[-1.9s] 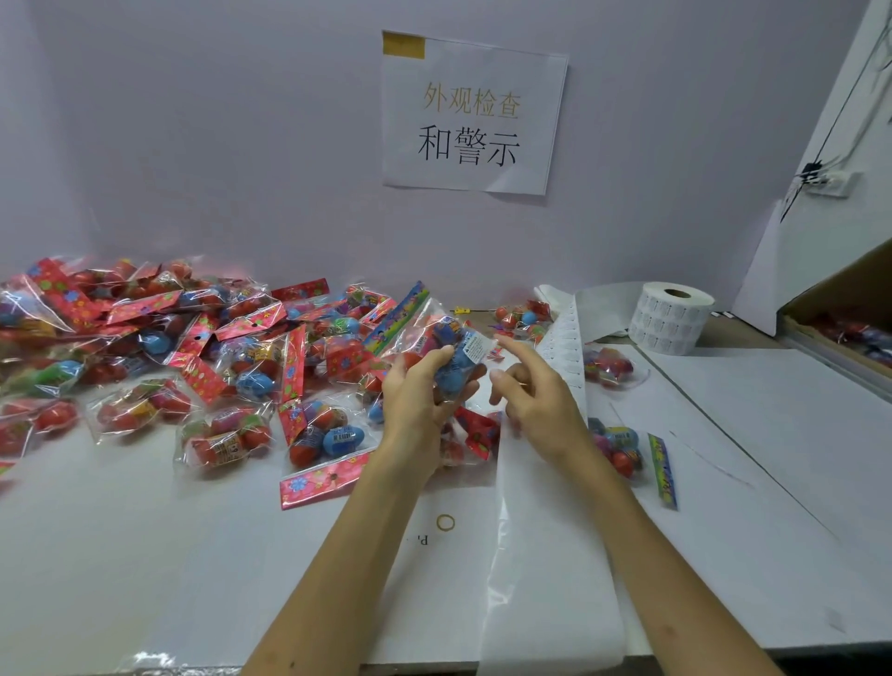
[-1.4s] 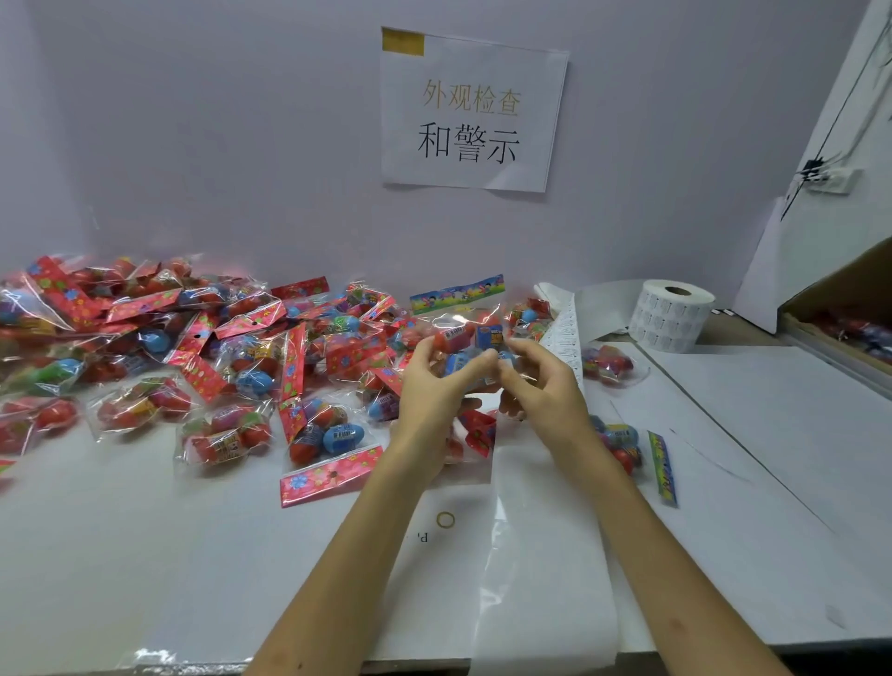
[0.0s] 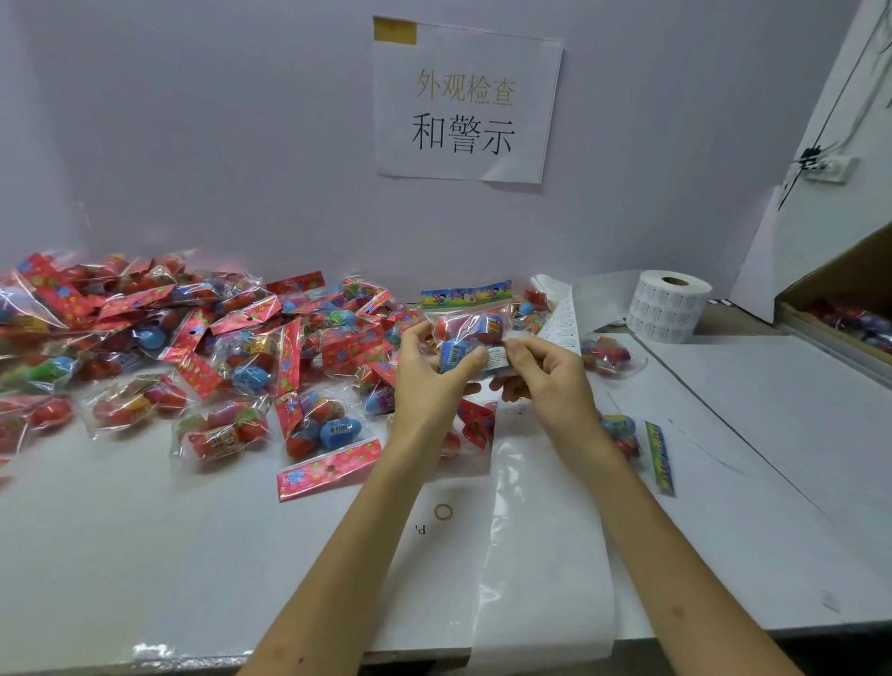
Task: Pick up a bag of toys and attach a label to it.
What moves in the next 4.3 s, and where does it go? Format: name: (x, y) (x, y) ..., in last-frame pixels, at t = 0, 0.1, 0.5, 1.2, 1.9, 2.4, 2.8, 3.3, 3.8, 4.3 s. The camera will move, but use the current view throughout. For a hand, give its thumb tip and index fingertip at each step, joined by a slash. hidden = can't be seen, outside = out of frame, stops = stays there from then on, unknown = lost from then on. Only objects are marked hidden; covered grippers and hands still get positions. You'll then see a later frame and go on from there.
toy egg bag with blue-green header: (470, 332) (470, 330) (471, 332) (471, 330) (481, 332) (498, 341) (509, 338) (508, 342) (509, 338) (494, 359)
small white label: (495, 358) (498, 357) (493, 357) (493, 357) (490, 367) (510, 386) (508, 384) (502, 381) (506, 382) hidden
left hand: (483, 347)/(438, 315) (484, 345)/(437, 314) (486, 342)/(440, 316) (491, 347)/(443, 314) (492, 363)/(456, 324) (505, 375)/(473, 333) (507, 363)/(477, 338) (528, 394)/(493, 342) (500, 354)/(500, 346) (458, 331)/(470, 339)
right hand: (507, 342)/(491, 350) (510, 338)/(490, 348) (500, 344)/(491, 352) (501, 348)/(496, 346) (491, 352)/(487, 343) (518, 338)/(518, 342) (526, 333)/(527, 339) (526, 332)/(517, 341) (528, 333)/(516, 339) (493, 379)/(493, 353)

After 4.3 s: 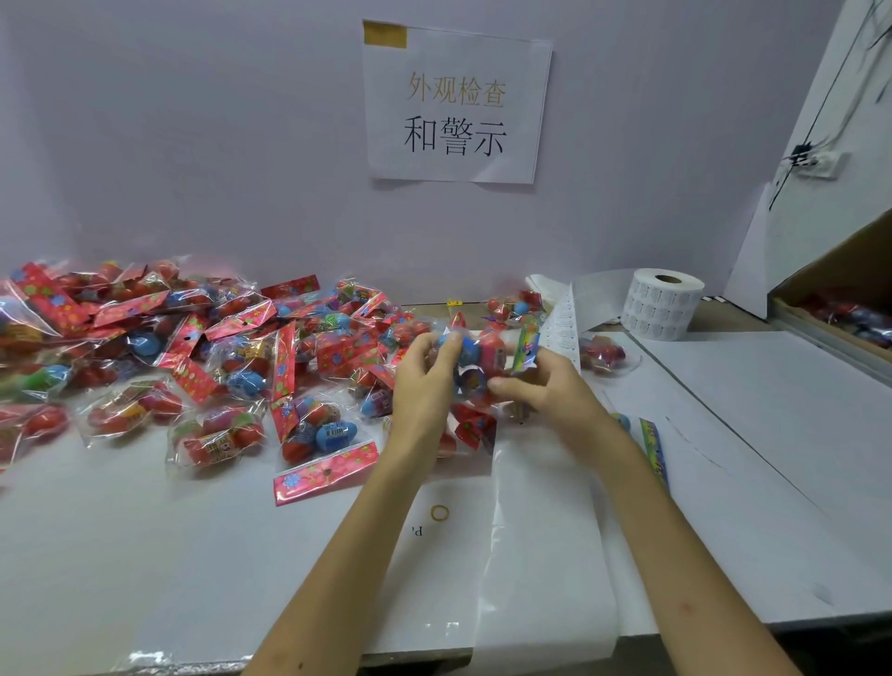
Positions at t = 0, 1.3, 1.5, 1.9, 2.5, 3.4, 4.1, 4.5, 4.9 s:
toy egg bag with red header: (477, 429) (477, 429) (477, 429) (485, 428) (500, 398) (478, 366) (480, 376) stops
left hand: (452, 332)/(464, 341) (437, 337)/(457, 345) (420, 341)/(439, 340) (413, 344)/(429, 346) (424, 342)/(438, 344) (435, 338)/(445, 336) (435, 336)/(444, 336) (442, 334)/(448, 336) (467, 355)/(469, 359)
right hand: (488, 379)/(488, 354) (634, 267)/(625, 258) (500, 306)/(492, 297) (483, 397)/(454, 395) (489, 367)/(483, 367) (513, 337)/(517, 349) (479, 364)/(482, 363) (484, 359)/(484, 356) (485, 351)/(483, 353)

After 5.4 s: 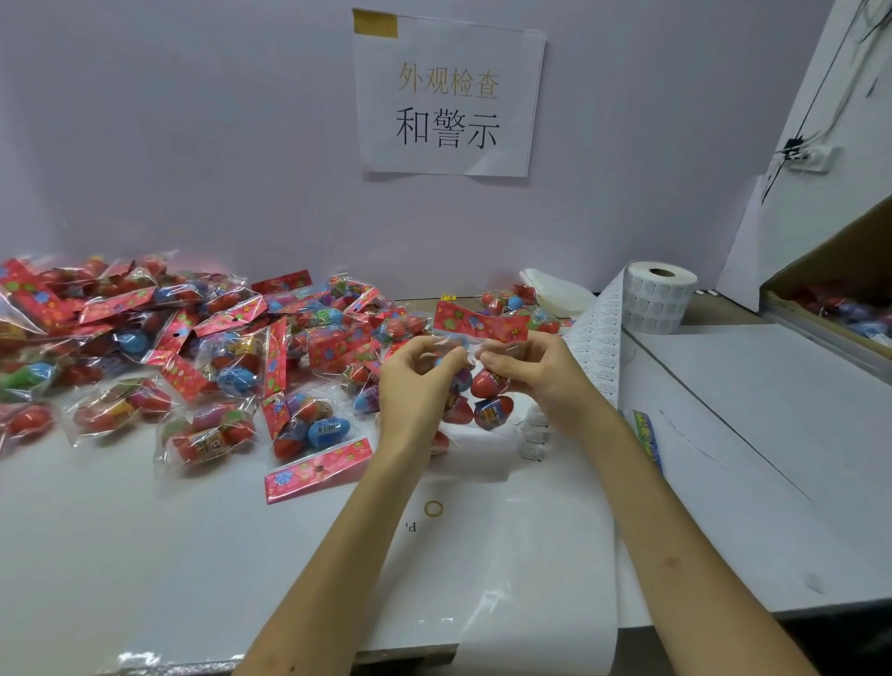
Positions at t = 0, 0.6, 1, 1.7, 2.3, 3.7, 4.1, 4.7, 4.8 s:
toy egg bag with red header: (477, 368) (450, 371) (464, 400) hidden hidden hidden hidden hidden hidden
long white label backing strip: (555, 452) (558, 450) (539, 439) (529, 415) (529, 421) (528, 404) (534, 407) stops
left hand: (461, 346)/(459, 342) (459, 357)/(419, 316) (477, 362)/(458, 326) (504, 386)/(488, 367) (527, 396)/(503, 368) (510, 364)/(498, 370) (515, 372)/(518, 380) (523, 374)/(517, 357) (527, 378)/(514, 355)
right hand: (480, 356)/(478, 349) (578, 335)/(601, 305) (558, 350)/(574, 340) (521, 384)/(506, 369) (524, 392)/(509, 382) (540, 348)/(520, 350) (549, 366)/(531, 367) (550, 375)/(522, 364) (551, 373)/(532, 363)

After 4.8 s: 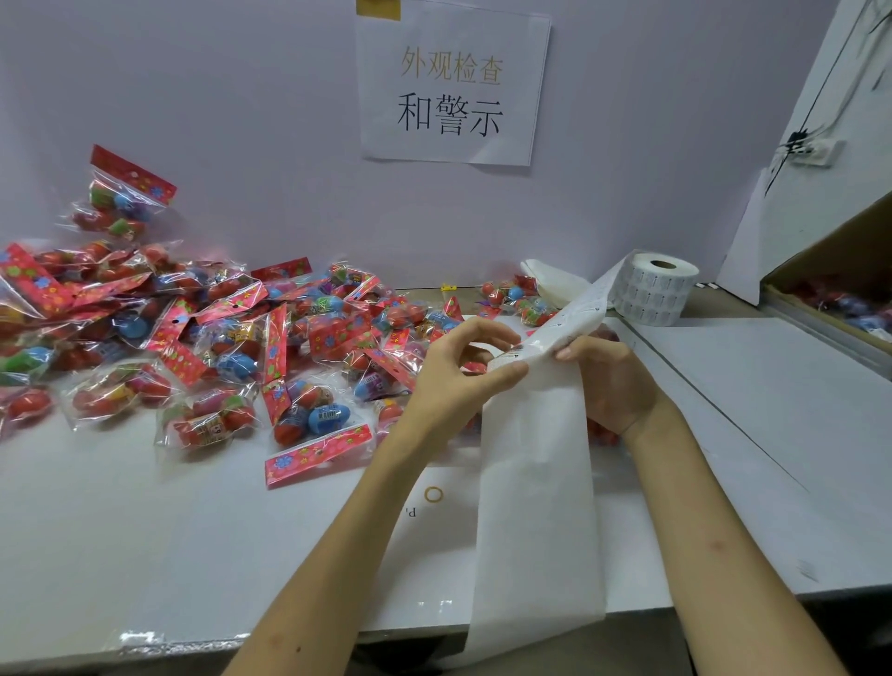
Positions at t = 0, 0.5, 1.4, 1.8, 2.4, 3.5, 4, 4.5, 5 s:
toy egg bag with red header: hidden hidden (468, 400) (468, 400) (468, 400) (476, 359) (501, 344) (424, 323) (414, 328)
long white label backing strip: (535, 394) (531, 395) (533, 403) (557, 418) (558, 436) stops
small white label: hidden (512, 357) (464, 325) (479, 329) (488, 337) hidden hidden (497, 311) (470, 325)
left hand: (528, 365)/(516, 343) (516, 359)/(513, 354) (464, 320)/(461, 315) (476, 344)/(469, 313) (466, 350)/(464, 304) (455, 351)/(413, 315) (511, 358)/(490, 344) (458, 328)/(436, 330) (446, 326)/(419, 326)
right hand: (552, 361)/(533, 351) (548, 359)/(518, 348) (551, 316)/(538, 328) (605, 306)/(596, 323) (492, 337)/(498, 343) (502, 353)/(520, 326) (530, 328)/(543, 305) (527, 312)/(497, 318) (494, 333)/(470, 330)

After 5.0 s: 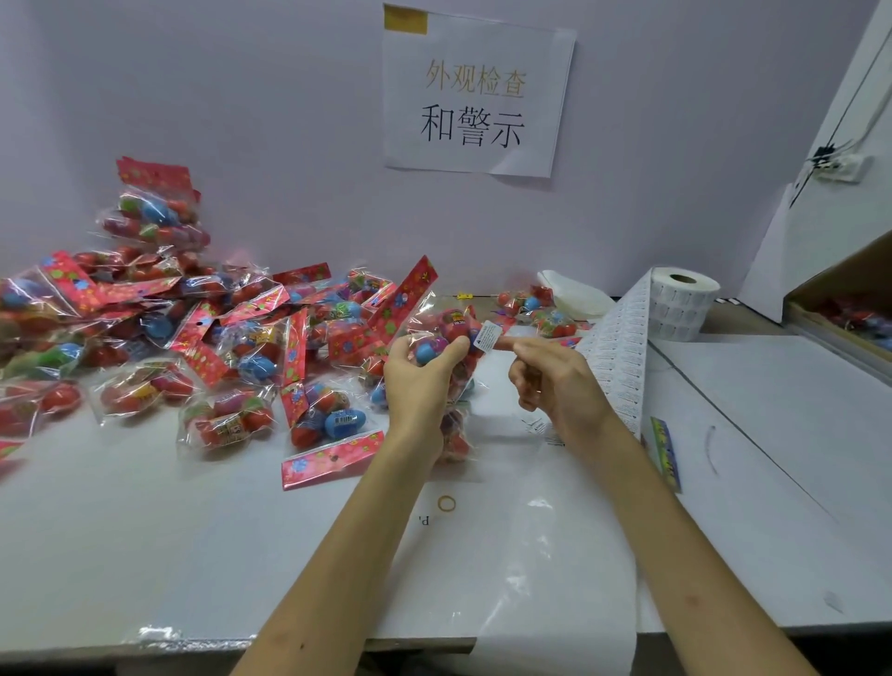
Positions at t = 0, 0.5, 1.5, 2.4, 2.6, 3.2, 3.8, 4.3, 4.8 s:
toy egg bag with red header: (432, 337) (432, 339) (462, 327) (455, 325) (455, 324) (465, 327) (470, 332) (479, 321) (488, 318)
small white label: (488, 336) (480, 339) (507, 356) (504, 347) (505, 347) (503, 364) hidden hidden hidden
left hand: (463, 336)/(436, 335) (464, 335)/(428, 332) (506, 351)/(471, 332) (494, 342)/(459, 331) (510, 357)/(457, 330) (500, 349)/(462, 332) (501, 367)/(464, 330) (509, 360)/(468, 342) (494, 359)/(448, 321)
right hand: (512, 344)/(487, 340) (509, 363)/(487, 340) (511, 344)/(500, 355) (502, 350)/(499, 340) (506, 354)/(506, 334) (513, 358)/(503, 347) (502, 359)/(499, 373) (506, 358)/(517, 362) (496, 364)/(495, 367)

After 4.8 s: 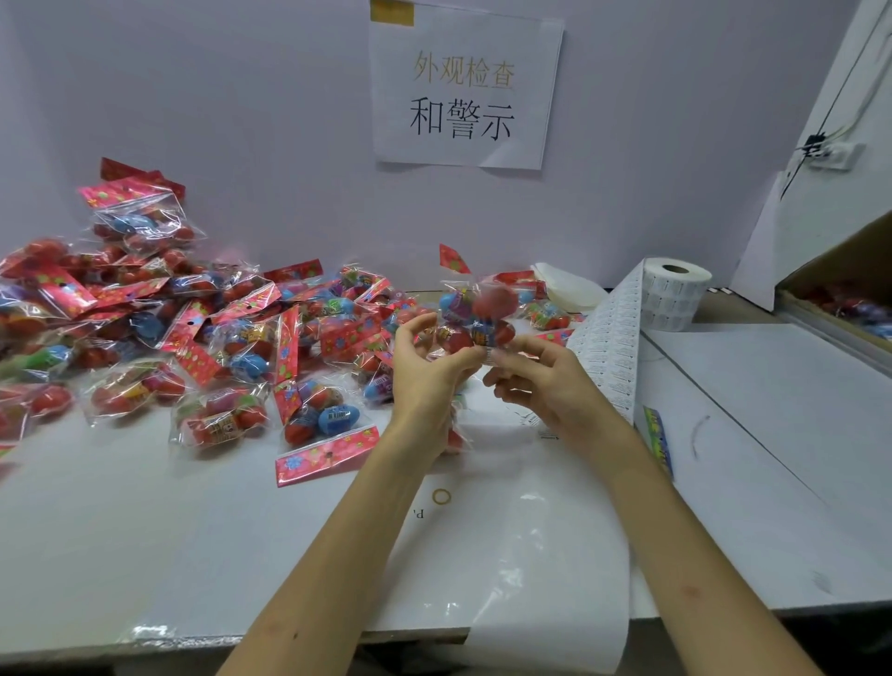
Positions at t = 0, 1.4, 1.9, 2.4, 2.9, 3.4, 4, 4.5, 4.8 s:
toy egg bag with red header: (478, 309) (516, 350) (512, 358) (494, 355) (498, 357) (499, 360) (504, 366) (494, 371) (505, 388)
small white label: hidden (519, 406) (515, 413) (503, 405) (510, 406) (511, 410) (515, 419) (495, 423) (496, 443)
left hand: (486, 351)/(440, 315) (509, 335)/(506, 347) (499, 343)/(501, 358) (480, 341)/(489, 346) (516, 359)/(498, 351) (512, 361)/(495, 352) (488, 331)/(502, 347) (478, 331)/(487, 338) (502, 349)/(504, 352)
right hand: (488, 356)/(487, 359) (520, 331)/(512, 338) (508, 342)/(509, 343) (506, 350)/(505, 340) (510, 349)/(510, 340) (515, 342)/(516, 331) (518, 336)/(519, 333) (513, 355)/(515, 329) (510, 366)/(506, 350)

